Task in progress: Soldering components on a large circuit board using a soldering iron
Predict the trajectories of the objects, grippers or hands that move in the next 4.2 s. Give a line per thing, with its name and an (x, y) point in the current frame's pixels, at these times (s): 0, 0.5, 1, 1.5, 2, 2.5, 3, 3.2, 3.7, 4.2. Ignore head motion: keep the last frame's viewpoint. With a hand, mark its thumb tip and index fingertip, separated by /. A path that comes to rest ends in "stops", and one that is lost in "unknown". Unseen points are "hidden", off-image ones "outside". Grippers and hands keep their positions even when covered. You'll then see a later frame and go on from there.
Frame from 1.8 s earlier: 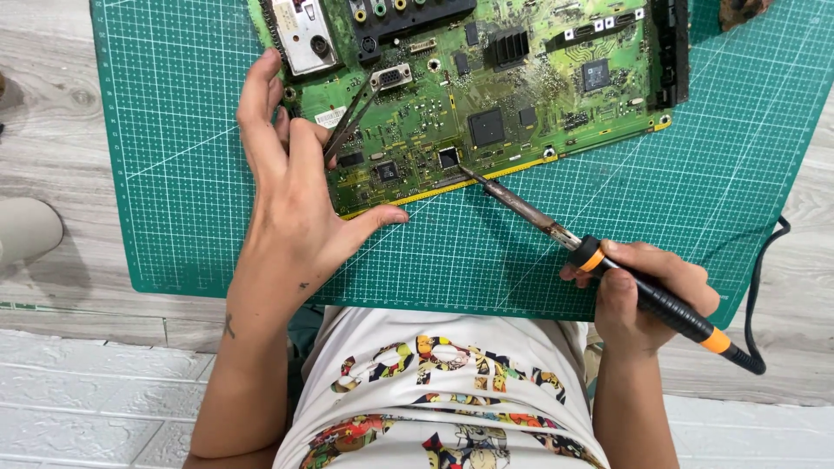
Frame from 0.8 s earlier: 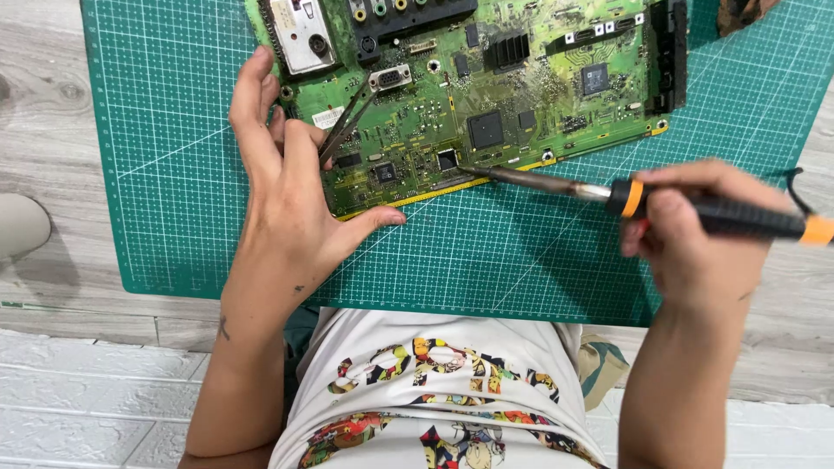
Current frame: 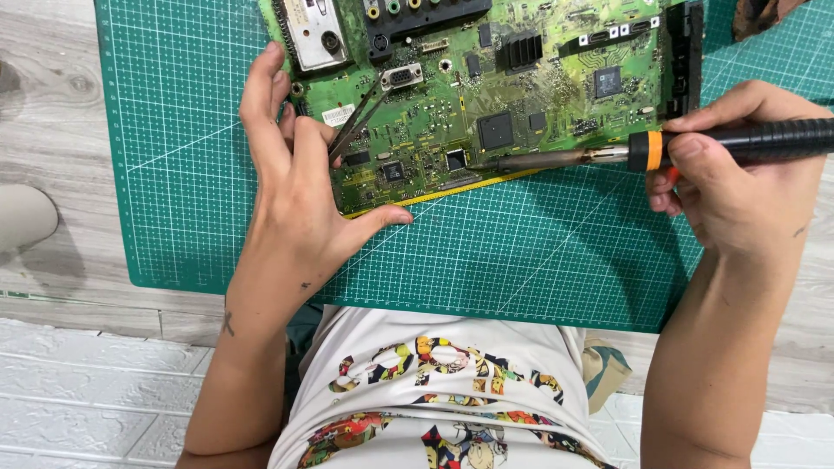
black and orange soldering iron: (646, 151) (643, 157) (644, 159) (645, 164) (643, 166) (654, 154) (663, 161) (644, 163) (632, 166) (630, 176)
metal tweezers: (353, 122) (286, 135) (272, 128) (271, 127) (273, 126) (272, 126) (267, 127) (267, 128) (267, 129) (275, 129)
left hand: (428, 210)/(336, 155) (351, 224)/(295, 122) (347, 224)/(293, 128) (348, 222)/(291, 140) (348, 225)/(292, 144) (349, 221)/(275, 174) (346, 227)/(289, 97) (344, 225)/(288, 92) (344, 227)/(288, 94) (352, 226)/(284, 82)
right hand: (678, 132)/(684, 133) (672, 144)/(682, 144) (675, 152)/(687, 144) (668, 168)/(682, 149) (660, 177)/(678, 156) (697, 143)/(686, 135) (711, 141)/(692, 148) (686, 136)/(671, 150) (670, 147)/(660, 149) (667, 165)/(659, 161)

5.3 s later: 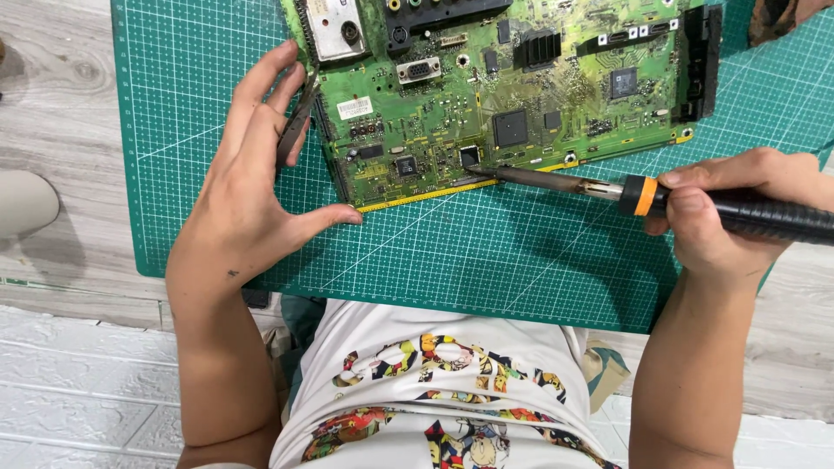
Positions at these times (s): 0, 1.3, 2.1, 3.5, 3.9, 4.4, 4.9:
black and orange soldering iron: (640, 195) (641, 191) (643, 185) (647, 176) (648, 175) (657, 175) (658, 175)
metal tweezers: (298, 120) (301, 117) (303, 116) (320, 106) stops
left hand: (365, 220)/(304, 73) (363, 219)/(309, 81) (365, 221)/(305, 74) (382, 197)/(304, 156) stops
right hand: (682, 182)/(678, 182) (685, 181)/(678, 180) (688, 164)/(681, 172) (685, 149)/(684, 166) (690, 153)/(686, 162) (698, 149)/(693, 159) (698, 157)/(690, 159)

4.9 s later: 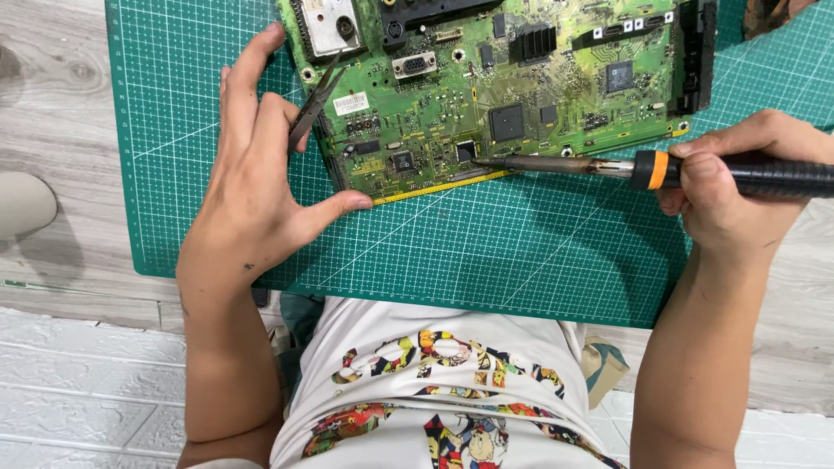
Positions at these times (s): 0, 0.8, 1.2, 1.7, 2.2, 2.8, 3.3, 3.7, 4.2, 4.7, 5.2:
black and orange soldering iron: (653, 169) (655, 168) (669, 159) (750, 161) (715, 210) (683, 218) (667, 213) (665, 212) (656, 209) stops
metal tweezers: (314, 103) (313, 103) (312, 102) (364, 150) (426, 180) (433, 184) (431, 188) (435, 191) (436, 195) (439, 196) (399, 194)
left hand: (378, 192)/(299, 152) (376, 194)/(297, 154) (378, 191)/(300, 150) (362, 167)/(326, 178) (403, 185)/(371, 198) (404, 200)/(405, 174) (409, 203)/(407, 171) (410, 205)/(408, 174) (413, 208)/(411, 177) (413, 210)/(411, 185) (388, 205)/(384, 190)
right hand: (693, 150)/(685, 153) (695, 141)/(691, 151) (712, 139)/(708, 152) (817, 141)/(786, 147) (776, 190)/(751, 197) (739, 204)/(712, 216) (719, 198)/(699, 209) (717, 202)/(696, 209) (703, 198)/(685, 207) stops

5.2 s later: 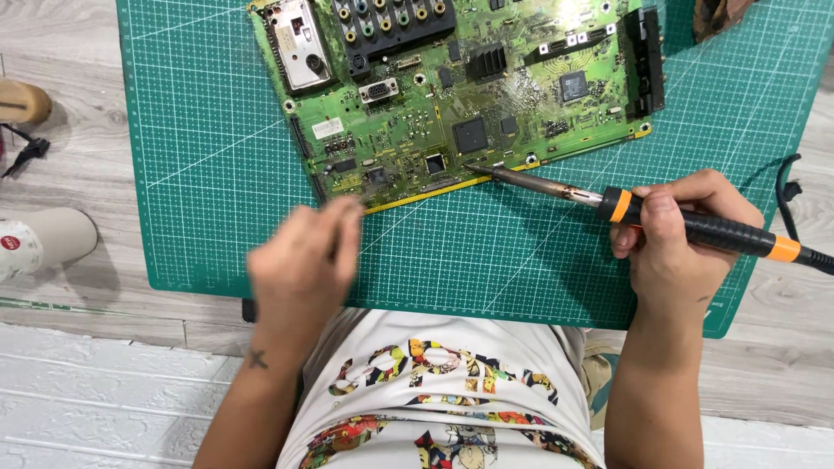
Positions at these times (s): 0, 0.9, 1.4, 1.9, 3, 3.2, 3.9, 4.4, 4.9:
black and orange soldering iron: (616, 205) (723, 201) (720, 203) (795, 217) outside outside outside outside outside
metal tweezers: (356, 199) (212, 95) (195, 120) stops
large green circuit board with yellow edges: (465, 68) (465, 68) (465, 74) (488, 63) outside outside outside outside (526, 34)
left hand: (360, 213)/(353, 199) (243, 142)/(204, 96) (343, 243)/(330, 199) (325, 242)/(311, 209) outside outside (123, 38)/(140, 21) (140, 52)/(140, 35) (291, 227)/(275, 213)
right hand: (657, 189)/(646, 204) (799, 193)/(751, 200) (794, 197)/(752, 204) outside/(819, 215) outside outside outside outside outside

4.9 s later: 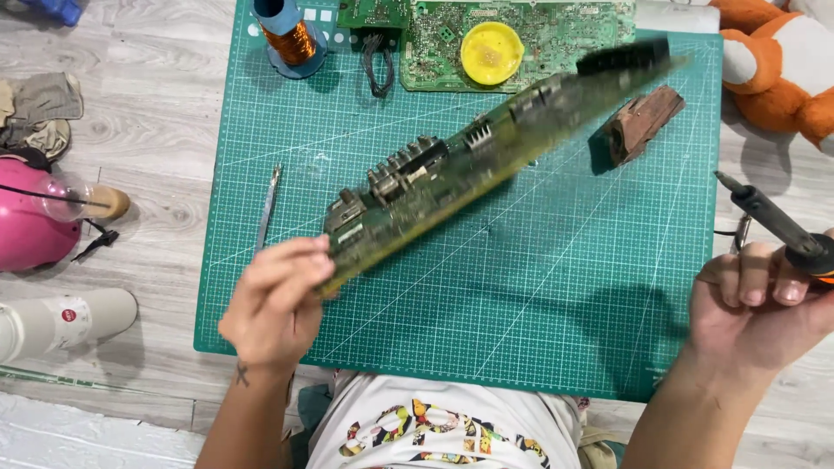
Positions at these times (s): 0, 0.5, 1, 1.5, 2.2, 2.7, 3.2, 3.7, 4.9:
black and orange soldering iron: (814, 254) (788, 256) (665, 202) (643, 209) (675, 205) (688, 180) (594, 197) (532, 221) (506, 260)
metal tweezers: (267, 211) (267, 211) (267, 211) (267, 211) (267, 211) (269, 196) (272, 181) (274, 166) (358, 196)
large green circuit board with yellow edges: (482, 159) (456, 200) (442, 200) (442, 198) (441, 243) (473, 228) (452, 224) stops
left hand: (328, 275)/(320, 264) (336, 331)/(357, 310) (314, 280)/(301, 254) (362, 300)/(319, 241) (318, 274)/(322, 213) (362, 166)/(413, 127) (389, 134)/(387, 117) (278, 178)/(263, 168) (364, 203)/(367, 196)
right hand: outside/(796, 294) (814, 260)/(788, 303) (706, 181)/(683, 194) (682, 185)/(660, 202) (718, 185)/(691, 196) (720, 177)/(699, 165) (626, 188)/(609, 183) (553, 225)/(550, 200) (521, 272)/(537, 264)

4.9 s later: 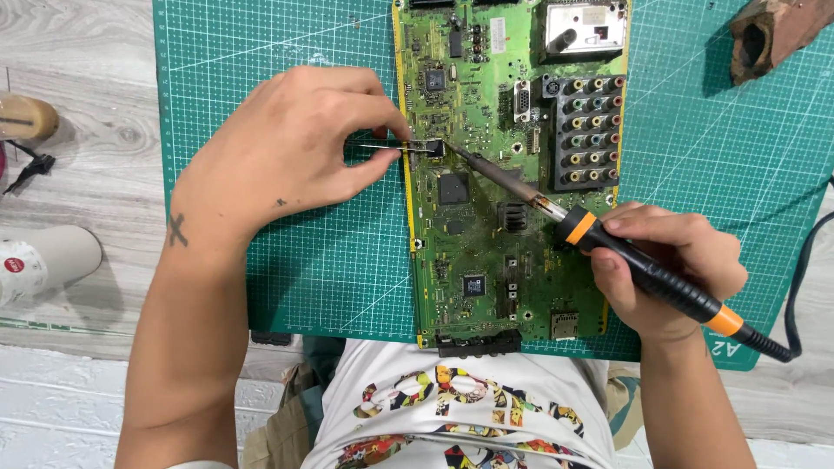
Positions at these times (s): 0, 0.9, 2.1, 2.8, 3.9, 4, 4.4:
black and orange soldering iron: (580, 228) (549, 251) (524, 268) stops
metal tweezers: (391, 146) (390, 147) (387, 152) (385, 156) (385, 156) (383, 156) (378, 158)
right hand: (605, 247)/(622, 234) (552, 280)/(565, 268) (512, 303)/(527, 285) (521, 300)/(532, 288) (520, 297)/(529, 287) (518, 296)/(523, 279) (522, 301)/(528, 288)

